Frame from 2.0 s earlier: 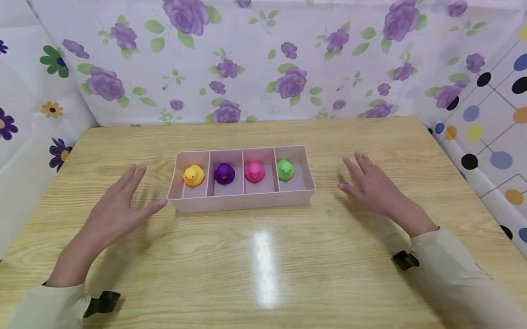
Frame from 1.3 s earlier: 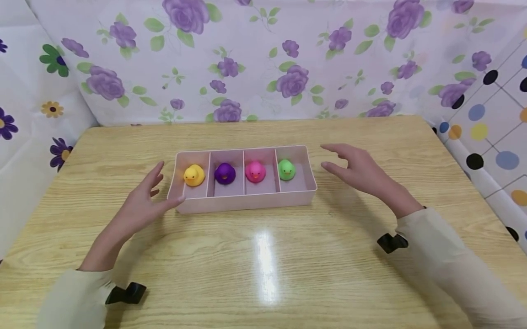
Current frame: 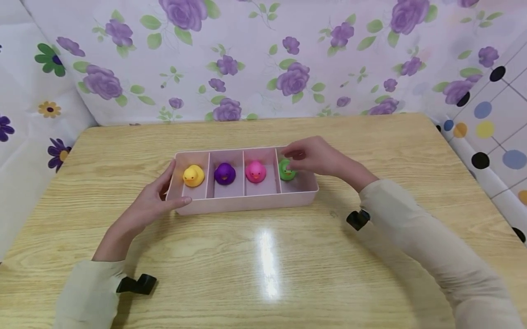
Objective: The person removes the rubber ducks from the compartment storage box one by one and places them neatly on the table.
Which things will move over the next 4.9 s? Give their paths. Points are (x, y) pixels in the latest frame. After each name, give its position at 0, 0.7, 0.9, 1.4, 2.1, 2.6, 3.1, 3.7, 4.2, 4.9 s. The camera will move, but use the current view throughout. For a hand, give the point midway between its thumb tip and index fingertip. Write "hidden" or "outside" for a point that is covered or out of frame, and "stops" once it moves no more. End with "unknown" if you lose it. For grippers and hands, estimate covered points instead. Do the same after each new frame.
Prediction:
green rubber duck: (287, 171) (286, 171) (286, 171) (286, 171) (287, 164) (289, 160) (294, 152) (309, 144) (319, 146) (318, 155)
right hand: (281, 161) (278, 170) (279, 172) (282, 173) (286, 163) (287, 157) (292, 148) (308, 141) (317, 143) (315, 152)

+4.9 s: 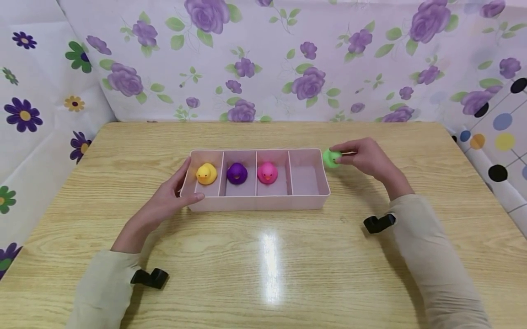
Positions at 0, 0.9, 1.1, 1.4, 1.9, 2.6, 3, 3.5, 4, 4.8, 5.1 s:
right hand: (328, 156) (328, 157) (330, 151) (329, 148) (317, 150) (295, 156) (279, 159) (265, 163) (263, 174) stops

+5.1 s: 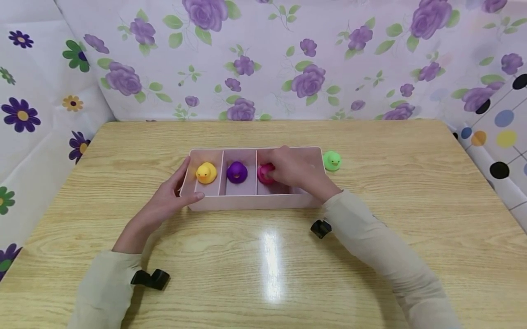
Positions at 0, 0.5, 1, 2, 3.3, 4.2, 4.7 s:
pink rubber duck: (266, 173) (267, 170) (268, 166) (287, 156) (334, 147) (354, 154) (353, 161)
right hand: (263, 174) (261, 171) (265, 161) (285, 155) (330, 145) (349, 152) (349, 157)

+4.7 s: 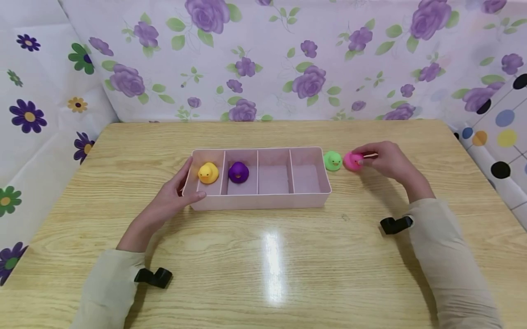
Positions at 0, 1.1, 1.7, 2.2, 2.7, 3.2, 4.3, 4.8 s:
right hand: (350, 157) (345, 147) (323, 150) (306, 148) (290, 148) (274, 149) (237, 161) (230, 168)

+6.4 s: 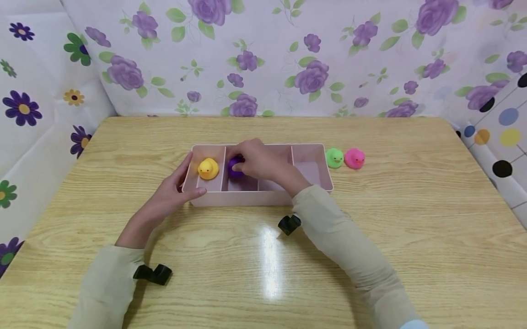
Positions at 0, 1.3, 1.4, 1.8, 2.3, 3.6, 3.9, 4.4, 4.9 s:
purple rubber duck: (237, 166) (262, 159) (265, 159) (279, 156) (299, 154) (353, 146) (362, 148) (377, 150) (379, 158)
right hand: (228, 166) (258, 157) (262, 157) (275, 155) (295, 152) (347, 143) (357, 144) (373, 146) (375, 153)

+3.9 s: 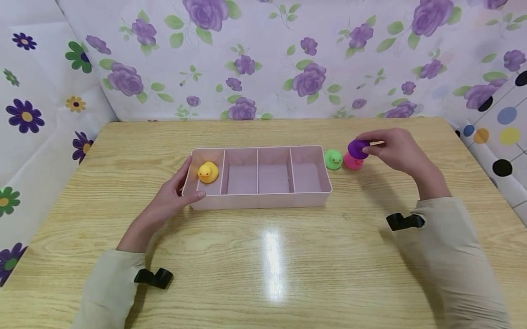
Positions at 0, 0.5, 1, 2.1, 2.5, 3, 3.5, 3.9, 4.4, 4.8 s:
purple rubber duck: (359, 149) (375, 151) (376, 159) stops
right hand: (355, 145) (371, 146) (373, 154) (368, 149) (355, 148) (327, 146) (300, 143) (279, 143) (255, 147) (237, 150)

